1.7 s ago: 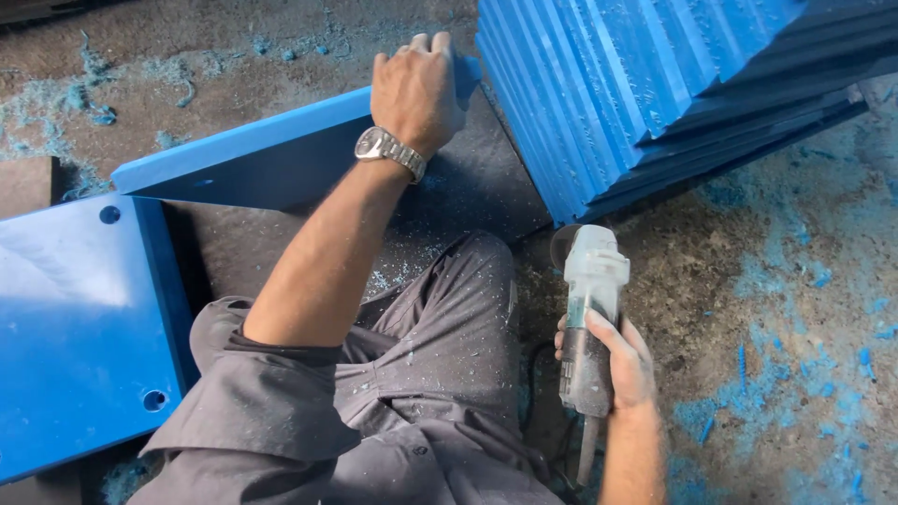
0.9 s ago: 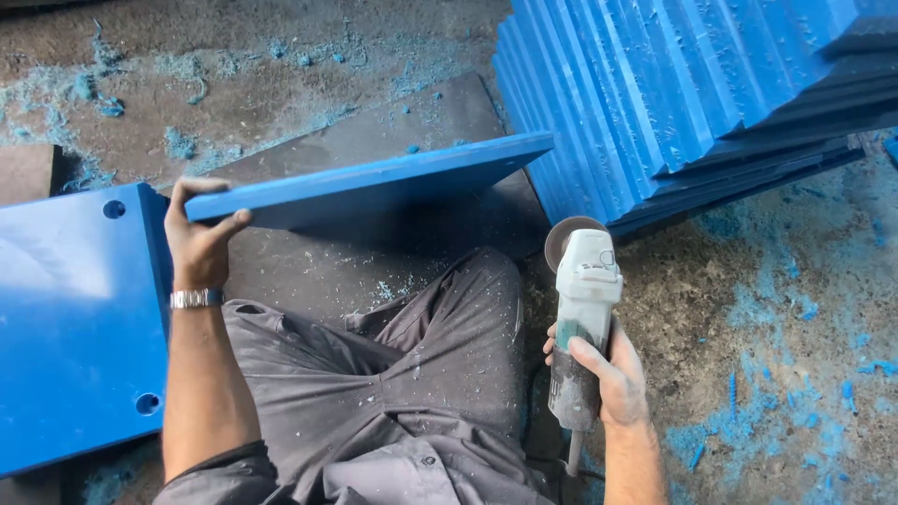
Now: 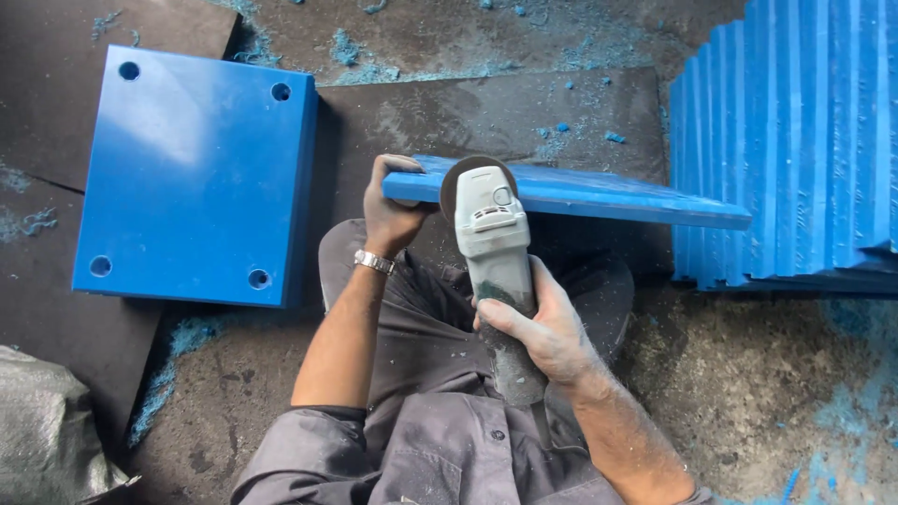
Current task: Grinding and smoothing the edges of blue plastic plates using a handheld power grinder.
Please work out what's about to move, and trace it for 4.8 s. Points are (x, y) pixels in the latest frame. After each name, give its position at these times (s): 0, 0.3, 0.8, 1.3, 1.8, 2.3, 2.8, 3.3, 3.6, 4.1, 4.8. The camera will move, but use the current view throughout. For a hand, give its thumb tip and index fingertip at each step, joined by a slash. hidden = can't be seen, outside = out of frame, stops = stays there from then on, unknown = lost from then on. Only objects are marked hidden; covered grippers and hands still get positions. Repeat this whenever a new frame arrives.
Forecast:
handheld angle grinder: (497, 267) (438, 269) (459, 274) (733, 296) (501, 261) (608, 282) (638, 286) (778, 304) (773, 373) (736, 403) (749, 381)
blue plastic plate with corner holes: (561, 191) (562, 185) (560, 184) (548, 189) (557, 189) (545, 187) (550, 192) (551, 189) (577, 179) (542, 174) (565, 111)
left hand: (446, 199)/(412, 168) (431, 185)/(408, 166) (435, 193)/(408, 167) (451, 205)/(412, 170) (445, 199)/(409, 169) (449, 205)/(412, 171) (450, 205)/(414, 171) (450, 201)/(414, 165) (529, 181)/(527, 148) (716, 172)/(722, 162) (461, 127)/(455, 88)
right hand: (485, 306)/(491, 271) (424, 307)/(435, 273) (450, 310)/(457, 276) (717, 307)/(706, 284) (491, 307)/(503, 265) (589, 310)/(591, 280) (633, 310)/(631, 280) (769, 312)/(746, 297) (772, 382)/(751, 359) (735, 405)/(714, 384) (742, 394)/(721, 371)

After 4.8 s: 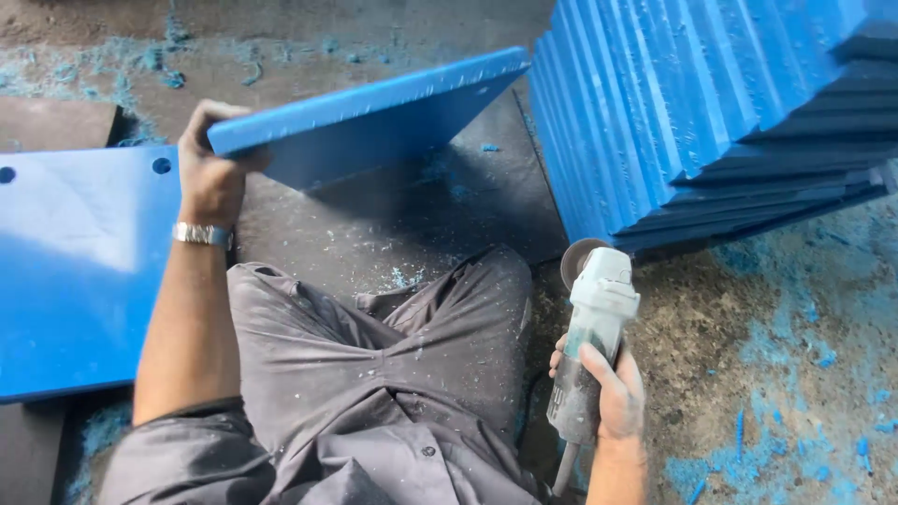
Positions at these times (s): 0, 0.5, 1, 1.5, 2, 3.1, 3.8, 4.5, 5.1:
handheld angle grinder: (593, 334) (510, 226) (489, 194) (464, 189) (467, 196) (179, 220) (38, 285) (28, 289) (173, 290)
blue plastic plate with corner holes: (372, 123) (358, 162) (336, 165) (327, 168) (333, 174) (322, 176) (311, 178) stops
left hand: (273, 155)/(250, 120) (275, 217)/(248, 177) (247, 216)/(217, 181) (247, 218)/(216, 183) (254, 223)/(219, 189) (249, 217)/(213, 183) (228, 207)/(196, 190) (245, 212)/(208, 192) (253, 213)/(213, 191)
right hand: (586, 348)/(573, 332) (523, 270)/(533, 243) (509, 247)/(522, 216) (487, 250)/(505, 217) (487, 246)/(505, 218) (317, 294)/(350, 244) (252, 302)/(275, 256) (238, 304)/(259, 254) (303, 307)/(324, 271)

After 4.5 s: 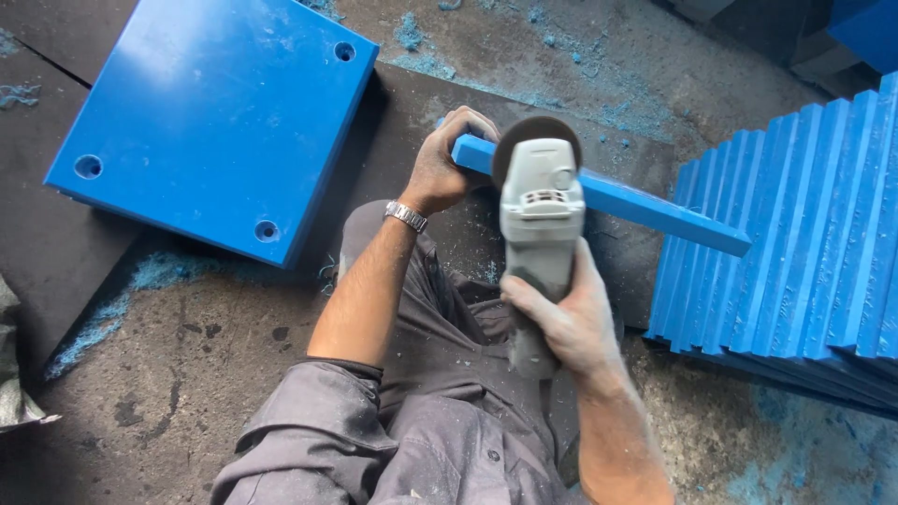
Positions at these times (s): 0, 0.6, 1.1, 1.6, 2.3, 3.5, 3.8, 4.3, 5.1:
handheld angle grinder: (540, 241) (608, 298) (485, 277) (734, 366) (655, 467) (652, 452) (676, 463) (661, 414) (661, 414)
blue plastic plate with corner holes: (600, 194) (607, 191) (604, 194) (592, 196) (631, 162) (697, 206) (694, 221) (629, 217) (438, 233)
left hand: (506, 177)/(492, 142) (513, 182)/(499, 145) (504, 173)/(493, 153) (504, 193)/(493, 156) (671, 188)/(720, 165) (724, 191)/(720, 176) (775, 246)/(788, 225) (670, 309)/(658, 283) (365, 248)/(359, 238)
right hand: (512, 281)/(537, 238) (579, 320)/(589, 288) (486, 306)/(492, 274) (760, 367)/(729, 347) (664, 483)/(668, 457) (624, 461)/(674, 465) (647, 440)/(681, 454) (608, 315)/(570, 305) (523, 282)/(495, 269)

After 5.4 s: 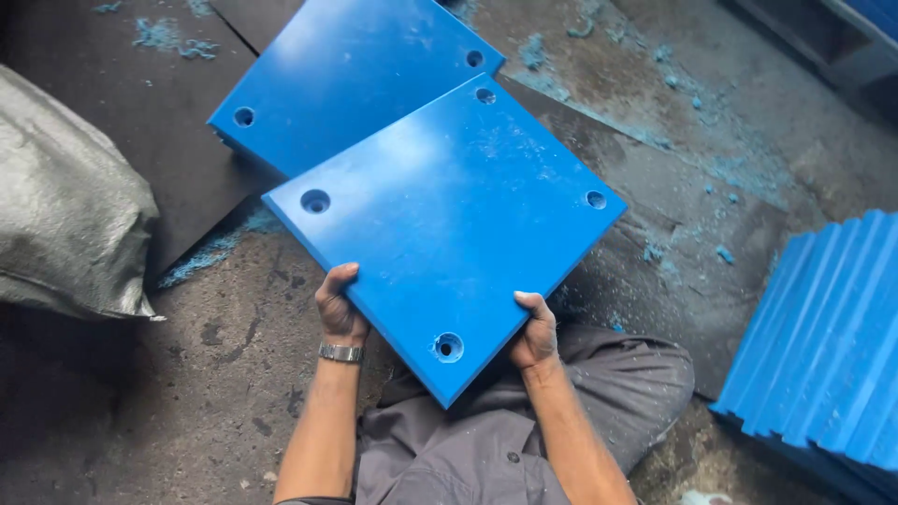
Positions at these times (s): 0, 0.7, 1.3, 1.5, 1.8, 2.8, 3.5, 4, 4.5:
blue plastic plate with corner holes: (449, 224) (348, 90) (349, 75) (343, 62) (326, 53) (354, 65) (357, 57) (389, 81) (389, 81)
left hand: (351, 269)/(354, 266) (265, 144)/(249, 143) (296, 137)/(243, 140) (311, 135)/(270, 114) (377, 191)/(361, 173) (389, 211)/(374, 187) (387, 206)/(376, 183) (392, 218)/(377, 195) (399, 209)/(379, 189)
right hand: (521, 293)/(496, 278) (420, 140)/(423, 140) (370, 198)/(385, 205) (367, 206)/(385, 203) (378, 162)/(402, 161) (413, 141)/(415, 144) (403, 139)/(409, 142) (404, 204)/(425, 172) outside

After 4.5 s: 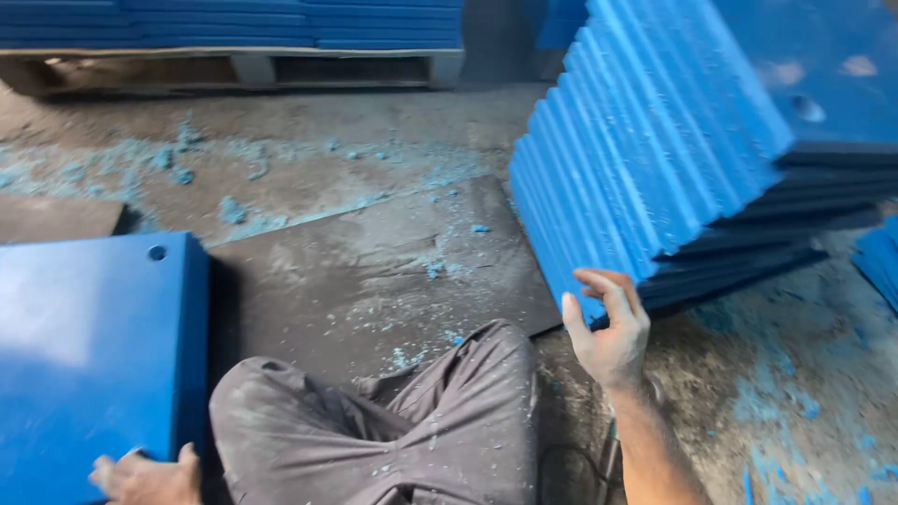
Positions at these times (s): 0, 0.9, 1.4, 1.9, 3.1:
blue plastic plate with corner holes: (821, 63) (885, 81) (817, 241) (600, 299) (410, 256)
left hand: (187, 445)/(145, 452) (598, 222)/(586, 220) (508, 48)/(580, 58) (201, 182)/(240, 169) (432, 274)/(402, 239)
right hand: (567, 294)/(576, 276) (777, 204)/(800, 195) unknown

